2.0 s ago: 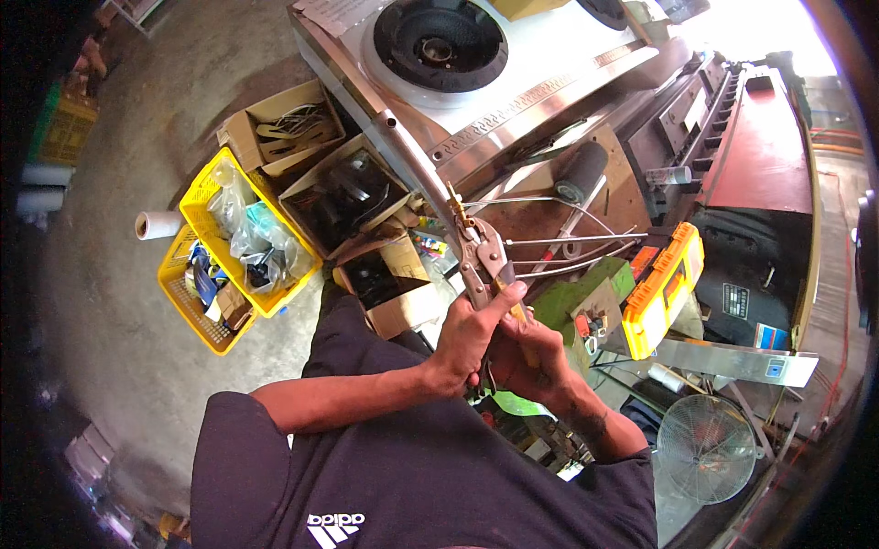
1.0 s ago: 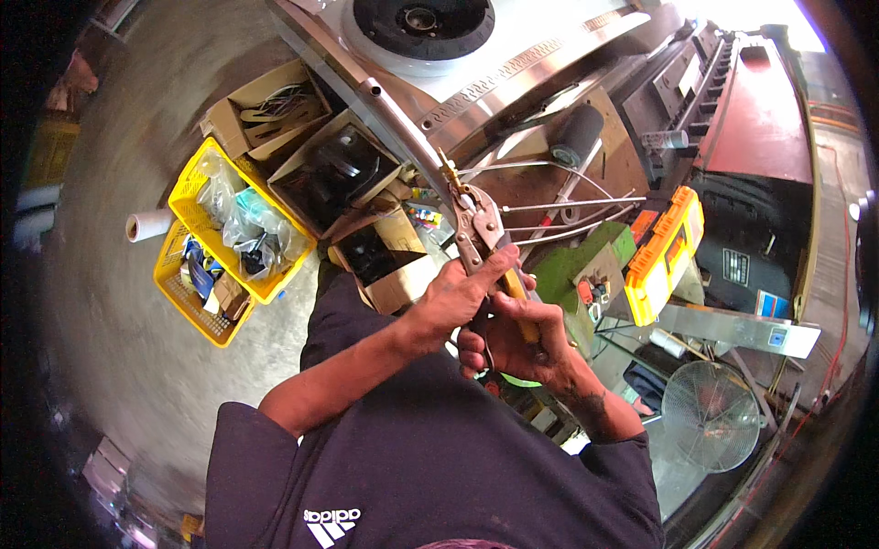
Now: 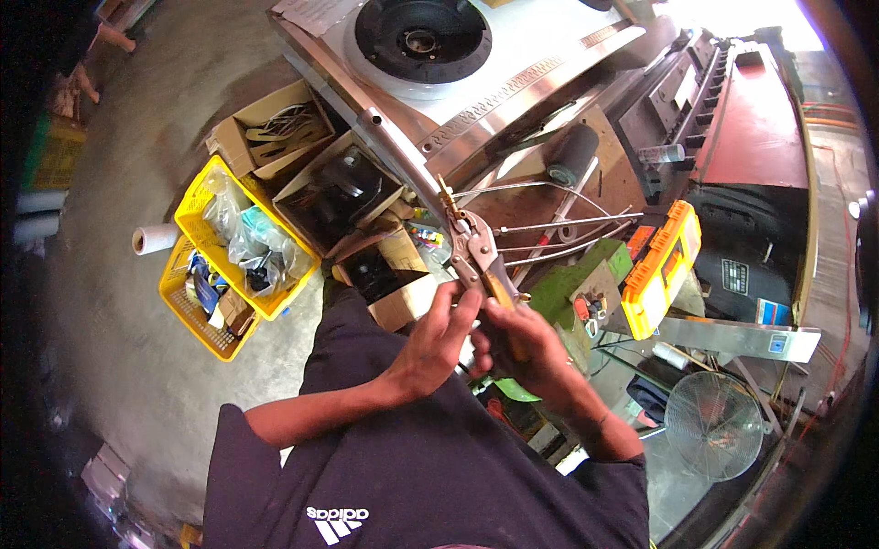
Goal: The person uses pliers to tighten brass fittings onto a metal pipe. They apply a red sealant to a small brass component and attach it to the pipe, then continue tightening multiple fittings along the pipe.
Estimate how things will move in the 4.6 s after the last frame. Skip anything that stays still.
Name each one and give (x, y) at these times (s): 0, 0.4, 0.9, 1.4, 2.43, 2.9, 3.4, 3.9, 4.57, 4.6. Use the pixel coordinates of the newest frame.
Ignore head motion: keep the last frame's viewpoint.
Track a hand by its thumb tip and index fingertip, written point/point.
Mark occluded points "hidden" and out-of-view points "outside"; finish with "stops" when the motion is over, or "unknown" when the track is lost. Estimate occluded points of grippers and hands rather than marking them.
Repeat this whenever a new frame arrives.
locking pliers with yellow handle: (488, 274) (400, 245) (391, 150) (442, 119) (499, 226) (498, 255) (459, 272) (425, 246) (391, 170) (391, 166)
brass valve fitting: (449, 202) (460, 203) (464, 211) (424, 203) (433, 193) (442, 190) (462, 190) (459, 205) (468, 214) (465, 212)
left hand: (480, 300)/(479, 298) (337, 287)/(331, 245) (329, 54)/(353, 58) (507, 42)/(491, 56) (594, 287)/(581, 275) (544, 340)/(547, 328) (459, 377)/(452, 371) (373, 369)/(359, 357) (298, 66)/(330, 103) (305, 57)/(333, 96)
right hand: (497, 301)/(475, 314) (383, 254)/(338, 263) (438, 279)/(450, 255) (575, 292)/(578, 281) (600, 326)/(603, 309) (592, 330)/(586, 313) (506, 347)/(467, 295) (378, 292)/(376, 279) (350, 156)/(367, 139) (350, 151)/(369, 133)

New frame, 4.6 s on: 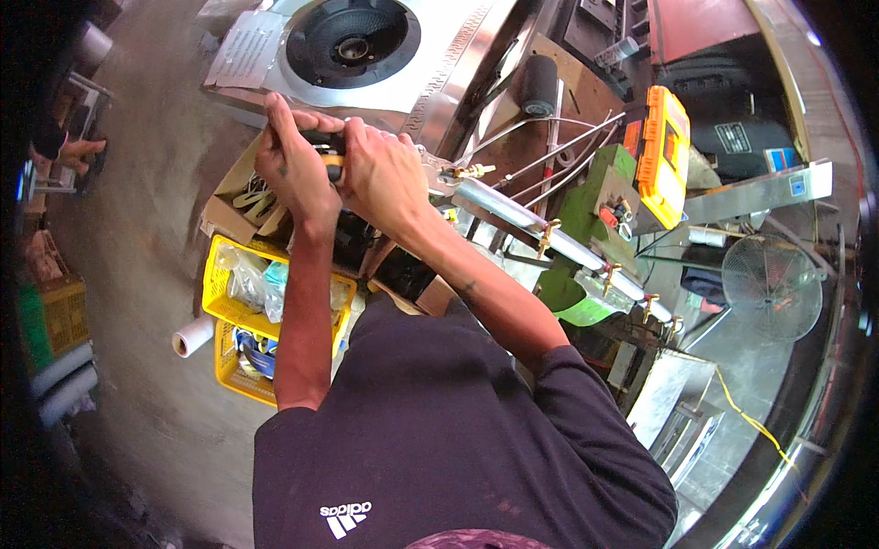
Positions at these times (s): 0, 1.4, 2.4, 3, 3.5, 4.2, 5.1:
locking pliers with yellow handle: (389, 161) (440, 98) (485, 111) (484, 109) (506, 90) (563, 107) (581, 168)
brass valve fitting: (471, 172) (455, 181) (425, 161) (423, 153) (454, 114) (504, 86) (524, 112)
left hand: (270, 100)/(311, 122) (361, 86)/(353, 103) (339, 73)/(332, 85) (346, 73)/(337, 83) (353, 57)/(345, 65) (375, 59)/(370, 53) (384, 66)/(392, 62)
right hand: (345, 164)/(355, 142) (435, 12)/(415, 22) (554, 51)/(542, 57) (538, 73)/(536, 72) (531, 74)/(533, 66) (608, 129)/(608, 114) (599, 194)/(617, 196)

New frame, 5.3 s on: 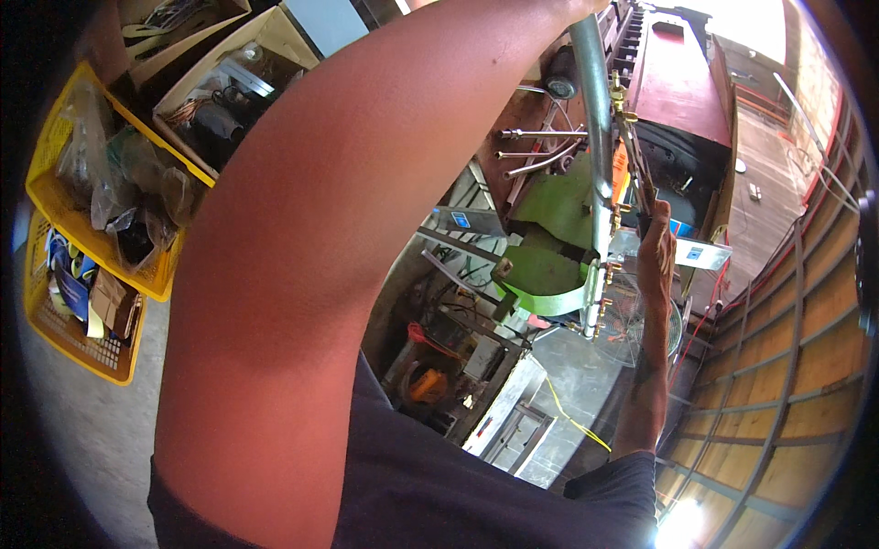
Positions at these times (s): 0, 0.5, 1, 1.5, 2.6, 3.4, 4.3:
locking pliers with yellow handle: (640, 170) (626, 177) (617, 188) (606, 186) (585, 168) (581, 70) hidden
brass valve fitting: (618, 96) (597, 99) (598, 95) (596, 89) (611, 99) (631, 110) hidden
right hand: (666, 205)/(645, 211) (648, 209)/(633, 221) (616, 238)/(635, 215) (611, 249)/(609, 242) (523, 284)/(539, 241) outside outside

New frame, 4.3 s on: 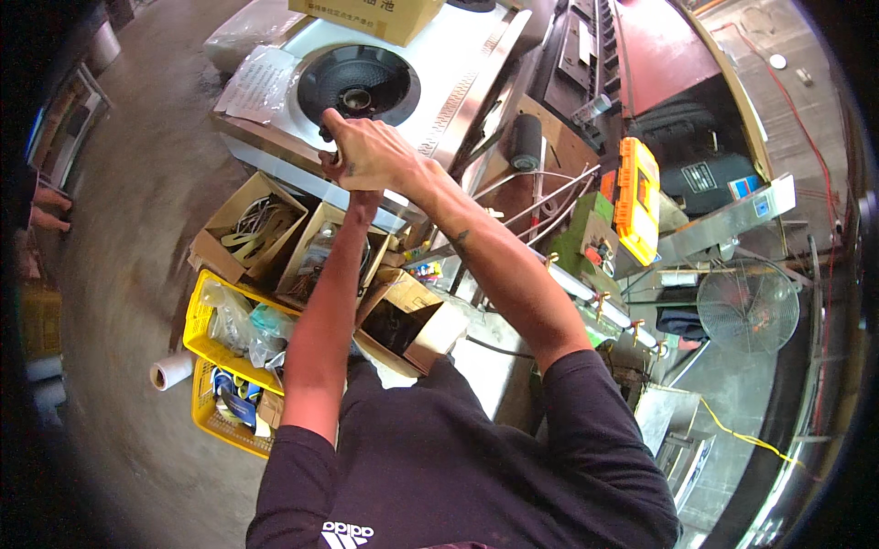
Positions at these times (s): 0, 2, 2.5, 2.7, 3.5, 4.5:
locking pliers with yellow handle: hidden (375, 213) (387, 207) (393, 199) (412, 176) (453, 163)
brass valve fitting: hidden (447, 237) (451, 236) (455, 235) (457, 239) (472, 229)
left hand: (357, 139)/(354, 126) (314, 143)/(326, 155) (331, 126)/(345, 138) (347, 112)/(355, 125) (406, 94)/(409, 106) (476, 100)/(473, 114)
right hand: (330, 160)/(343, 135) (562, 262)/(571, 240) (553, 269)/(555, 246) (552, 270)/(554, 248) (555, 267)/(552, 253) (548, 273)/(549, 260)

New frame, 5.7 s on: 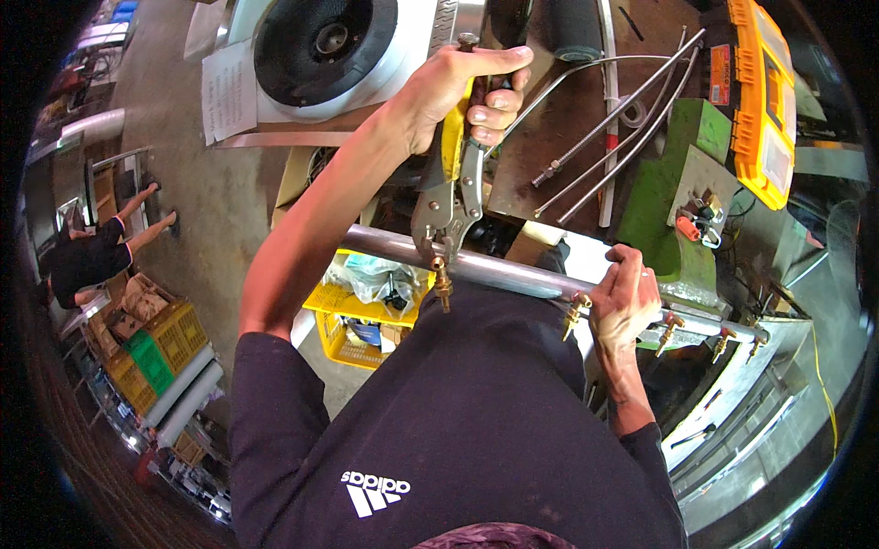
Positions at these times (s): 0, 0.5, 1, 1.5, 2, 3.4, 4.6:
locking pliers with yellow handle: (455, 167) (476, 179) (489, 186) (492, 182) (494, 162) (483, 146) (492, 159)
brass valve fitting: (442, 281) (439, 282) (437, 282) (440, 280) (449, 264) (437, 250) (448, 258)
left hand: (526, 52)/(515, 83) (585, 83)/(565, 116) (611, 109)/(590, 136) (604, 107)/(586, 133) (578, 50)/(587, 94) (330, 126)/(336, 132) (339, 162)/(342, 176)
right hand: (614, 264)/(615, 252) (616, 266)/(617, 255) (618, 267)/(618, 252) (624, 260)/(620, 249) (637, 239)/(638, 213) (546, 36)/(508, 38) (553, 39)/(548, 51)

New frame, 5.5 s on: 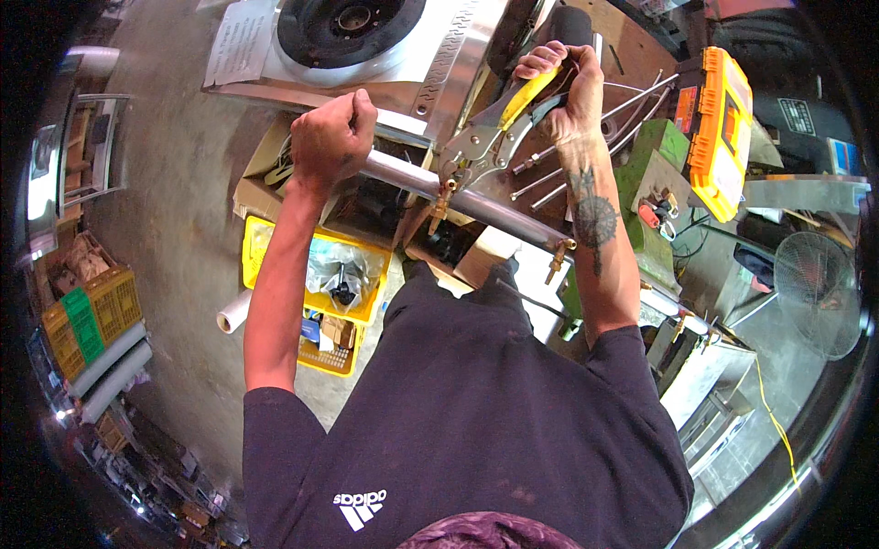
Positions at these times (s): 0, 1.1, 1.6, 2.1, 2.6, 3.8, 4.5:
locking pliers with yellow handle: (501, 126) (507, 132) (505, 130) (500, 116) (508, 124) (495, 105) (494, 106)
brass valve fitting: (439, 209) (444, 205) (443, 204) (442, 197) (445, 197) (446, 187) (446, 187)
left hand: (366, 96)/(355, 117) (365, 94)/(356, 115) (369, 91)/(360, 113) (372, 87)/(360, 109) (369, 92)/(361, 113) (556, 60)/(541, 65) (518, 37)/(507, 43)
right hand: (569, 46)/(568, 57) (578, 57)/(578, 66) (577, 52)/(577, 61) (565, 42)/(565, 51) (576, 58)/(575, 65) (579, 50)/(563, 39) (605, 87)/(602, 97)

